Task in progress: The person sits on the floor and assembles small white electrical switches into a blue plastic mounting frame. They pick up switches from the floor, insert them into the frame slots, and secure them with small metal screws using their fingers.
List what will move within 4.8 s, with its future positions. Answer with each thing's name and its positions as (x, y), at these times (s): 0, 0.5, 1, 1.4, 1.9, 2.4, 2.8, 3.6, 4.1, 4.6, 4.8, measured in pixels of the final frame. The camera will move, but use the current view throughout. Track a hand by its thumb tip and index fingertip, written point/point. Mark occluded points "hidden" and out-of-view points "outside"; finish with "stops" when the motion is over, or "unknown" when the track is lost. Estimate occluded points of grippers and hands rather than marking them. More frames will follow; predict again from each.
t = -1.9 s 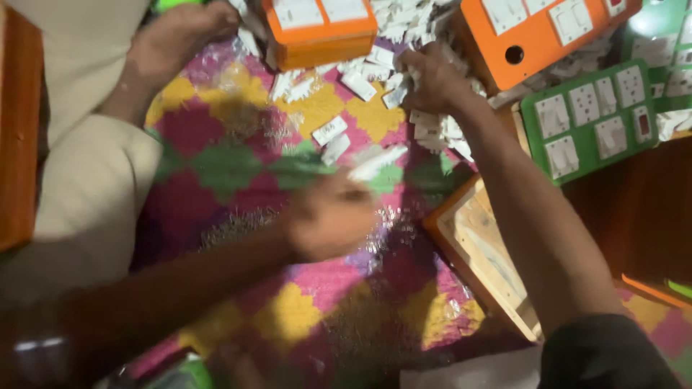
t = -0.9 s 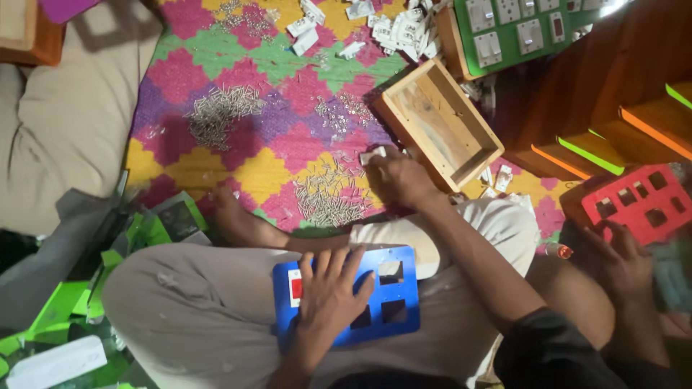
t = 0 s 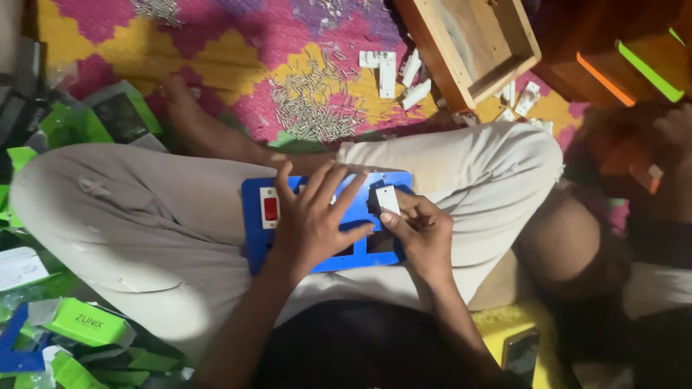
white electrical switch: (388, 202) (392, 201) (371, 208) (373, 201) stops
left hand: (373, 227)/(364, 174) (371, 224)/(356, 204) (368, 221)/(375, 182) (373, 221)/(371, 180) (372, 222)/(366, 184) (371, 222)/(366, 183) (370, 222)/(364, 182) (369, 220)/(363, 183) (370, 221)/(366, 182) (373, 226)/(365, 178) (376, 250)/(368, 179)
right hand: (384, 215)/(389, 193) (384, 209)/(387, 194) (372, 197)/(369, 166) (329, 111)/(318, 96) (318, 111)/(310, 103) (348, 116)/(349, 116) (353, 129)/(352, 125) (374, 193)/(366, 169) (379, 195)/(372, 182) stops

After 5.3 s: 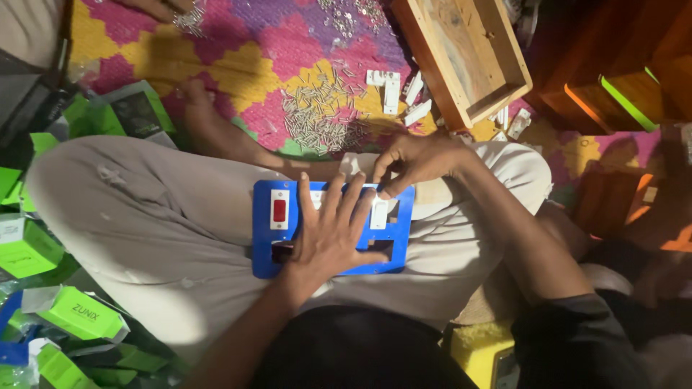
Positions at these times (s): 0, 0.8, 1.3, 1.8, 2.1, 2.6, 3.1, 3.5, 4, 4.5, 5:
blue plastic mounting frame: (333, 229) (343, 239) (286, 221) (273, 217) stops
white electrical switch: (379, 212) (385, 219) (297, 175) (285, 168) stops
left hand: (385, 259)/(368, 188) (380, 250)/(378, 198) (296, 219)/(309, 180) (292, 212)/(305, 175) (292, 217)/(306, 181) (290, 217)/(303, 180) (291, 214)/(302, 175) (289, 216)/(301, 177) (288, 220)/(298, 180) stops
right hand: (386, 202)/(378, 190) (369, 73)/(368, 65) (349, 68)/(352, 66) (360, 81)/(359, 81) (326, 167)/(327, 159) (319, 166)/(320, 157) (317, 163)/(317, 153) (314, 161)/(311, 155) (317, 165)/(316, 153) (316, 166)/(314, 157) (326, 174)/(321, 155)

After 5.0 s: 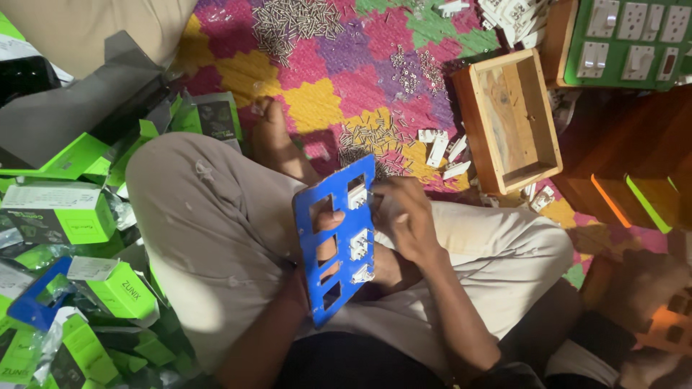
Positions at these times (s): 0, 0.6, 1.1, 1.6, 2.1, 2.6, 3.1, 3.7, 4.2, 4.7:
blue plastic mounting frame: (335, 238) (337, 237) (337, 235) (340, 238) (388, 271) (334, 241) (333, 251) (331, 250) stops
white electrical switch: (358, 196) (361, 197) (362, 197) (364, 197) (397, 216) (381, 212) (378, 216) (378, 216) (372, 215) (370, 215)
left hand: (353, 248)/(359, 212) (358, 244)/(363, 210) (359, 246)/(364, 211) (364, 243)/(366, 209) (405, 276)/(386, 211) (385, 239)/(380, 192) (380, 239)/(367, 192) (374, 233)/(376, 198) (368, 248)/(383, 209) (364, 248)/(381, 209)
right hand: (391, 211)/(381, 191) (387, 208)/(383, 194) (385, 208)/(383, 196) (384, 198)/(383, 197) (424, 98)/(426, 85) (387, 151)/(384, 146) (382, 152)/(388, 148) (411, 213)/(406, 207) (387, 236)/(387, 230) (379, 245)/(380, 237)

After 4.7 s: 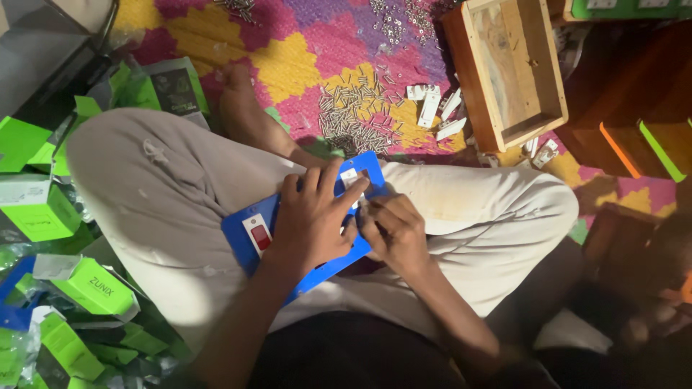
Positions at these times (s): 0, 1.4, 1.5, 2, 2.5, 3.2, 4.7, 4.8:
blue plastic mounting frame: (308, 227) (350, 233) (352, 229) (338, 236) (339, 233) (352, 238) (360, 236) (361, 237)
white electrical switch: (354, 187) (373, 189) (372, 181) (364, 184) (366, 188) (367, 192) (378, 196) (379, 196)
left hand: (350, 223)/(365, 179) (358, 313)/(367, 201) (360, 313)/(364, 191) (326, 301)/(345, 198) (329, 254)/(342, 199) (357, 256)/(357, 186) (363, 254)/(365, 191) (364, 255)/(364, 190)
right hand: (366, 219)/(366, 210) (406, 54)/(412, 52) (414, 67)/(414, 63) (376, 201)/(378, 188) (370, 201)/(371, 186) (375, 197)/(375, 185) (390, 199)/(390, 190) (389, 199)/(390, 189)

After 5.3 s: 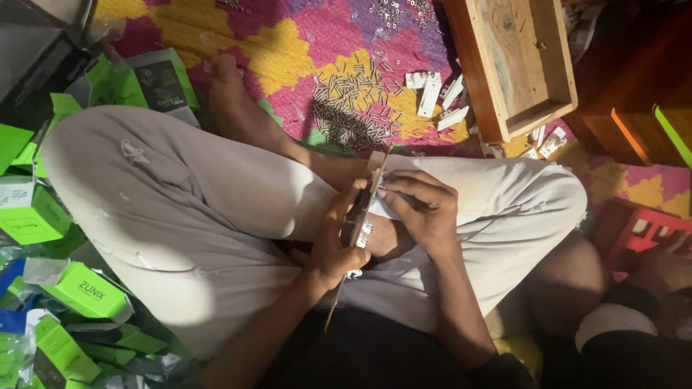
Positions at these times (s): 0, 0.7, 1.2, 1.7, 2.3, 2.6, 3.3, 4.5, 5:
blue plastic mounting frame: (359, 234) (360, 234) (359, 234) (359, 234) (361, 234) (364, 233) (360, 235) (362, 237) (414, 231)
white electrical switch: (377, 191) (378, 191) (377, 190) (376, 191) (377, 189) (380, 187) (376, 191) hidden (423, 188)
left hand: (362, 254)/(362, 185) (363, 254)/(363, 186) (361, 254)/(362, 187) (362, 253)/(363, 186) (365, 255)/(364, 188) (364, 255)/(364, 189) (365, 253)/(365, 185) (367, 252)/(372, 195) (399, 285)/(428, 254)
right hand: (384, 196)/(386, 183) (387, 194)/(388, 185) (386, 194)/(388, 184) (388, 192)/(387, 182) (393, 181)/(391, 175) (395, 181)/(393, 175) (389, 181)/(389, 169) (391, 178)/(390, 171) (428, 97)/(439, 80)

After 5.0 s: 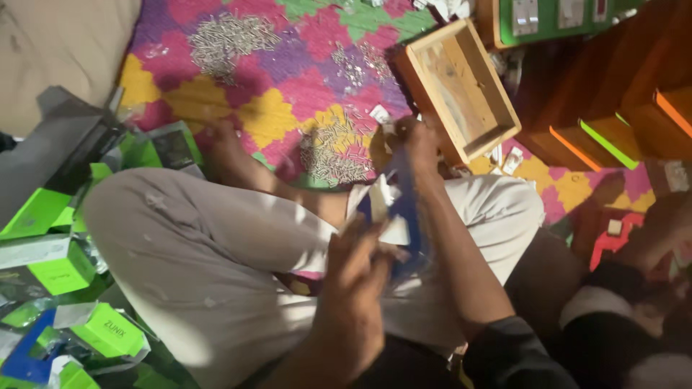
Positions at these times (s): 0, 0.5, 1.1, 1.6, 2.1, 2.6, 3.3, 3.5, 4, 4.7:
blue plastic mounting frame: (378, 232) (332, 251) (331, 243) stops
white electrical switch: (381, 198) (371, 217) stops
white electrical switch: (398, 132) (428, 182) (388, 214) (384, 214) stops
small metal screw: hidden hidden hidden hidden hidden (368, 144) (406, 158) (396, 185) (381, 199) (379, 202)
left hand: (374, 280)/(391, 248) (371, 282)/(385, 252) (386, 225)/(380, 197) (389, 236)/(374, 196) (384, 227)/(371, 192) (386, 227)/(374, 192) (386, 231)/(373, 196) (386, 230)/(372, 195) (384, 229)/(371, 196) (383, 230)/(371, 200)
right hand: (394, 135)/(401, 121) (440, 194)/(445, 201) (391, 232)/(387, 246) (386, 148)/(386, 148) (338, 151)/(335, 146) (372, 136)/(370, 140) (403, 165)/(404, 146) (405, 188)/(403, 182) (385, 201)/(385, 196) (382, 205)/(380, 198)

